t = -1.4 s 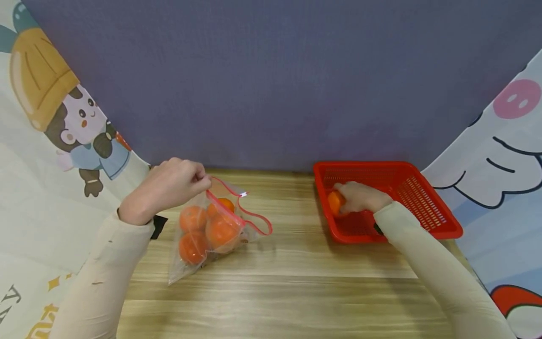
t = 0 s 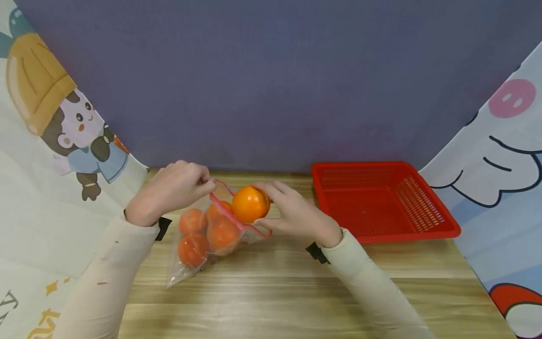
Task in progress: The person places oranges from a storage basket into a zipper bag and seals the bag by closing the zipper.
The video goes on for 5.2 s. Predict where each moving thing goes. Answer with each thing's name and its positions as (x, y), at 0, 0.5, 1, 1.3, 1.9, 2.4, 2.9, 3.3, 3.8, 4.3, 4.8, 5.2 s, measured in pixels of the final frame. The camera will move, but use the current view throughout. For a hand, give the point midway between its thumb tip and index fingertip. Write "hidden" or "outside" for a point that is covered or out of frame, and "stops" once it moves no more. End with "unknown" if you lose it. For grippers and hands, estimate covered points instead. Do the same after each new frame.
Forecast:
orange: (250, 204) (231, 207) (218, 203) (212, 204) (201, 209) (191, 228) (191, 228) (191, 228) (191, 228) (200, 225) (213, 223) (213, 223)
clear zipper bag of oranges with red seal: (213, 232) (208, 233) (208, 231) (206, 229) (203, 230) (210, 233) (211, 233) (211, 233) (210, 233) (218, 231) (229, 229) (230, 229)
left hand: (202, 187) (203, 188) (201, 187) (196, 186) (190, 186) (191, 187) (192, 188) (191, 189) (192, 188) (198, 187) (193, 216) (195, 257)
right hand: (255, 206) (235, 208) (229, 204) (230, 205) (231, 213) (242, 206) (245, 198) (242, 198) (244, 196) (256, 194) (268, 195) (270, 196)

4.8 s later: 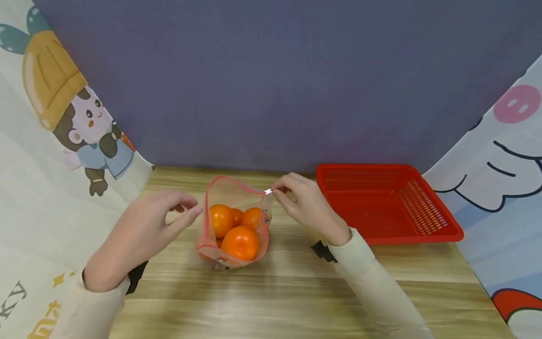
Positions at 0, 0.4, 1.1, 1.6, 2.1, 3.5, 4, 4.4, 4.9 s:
orange: (219, 220) (219, 220) (237, 224) (241, 216) (242, 211) hidden hidden hidden (249, 216)
clear zipper bag of oranges with red seal: (235, 227) (236, 227) (248, 236) (253, 229) (253, 225) (259, 229) stops
left hand: (200, 213) (202, 253) (187, 231) (181, 218) (185, 207) (299, 194) (287, 198) (263, 203) (230, 210)
right hand: (274, 194) (276, 195) (297, 189) (308, 193) (306, 193) (303, 193) (304, 194) (308, 195) (315, 193)

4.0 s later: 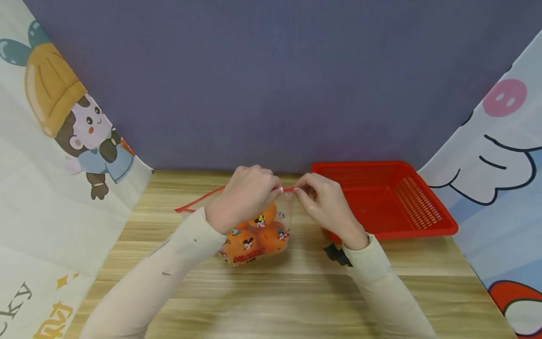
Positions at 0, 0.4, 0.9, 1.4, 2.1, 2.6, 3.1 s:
orange: hidden hidden (243, 214) (244, 211) (240, 199) (237, 177) hidden
clear zipper bag of oranges with red seal: (253, 227) (255, 227) (257, 226) (257, 224) (250, 208) (248, 187) hidden
left hand: (280, 196) (257, 201) (225, 209) (199, 209) (193, 183) (196, 171) unknown
right hand: (297, 191) (301, 192) (307, 191) (311, 188) (303, 173) (297, 165) unknown

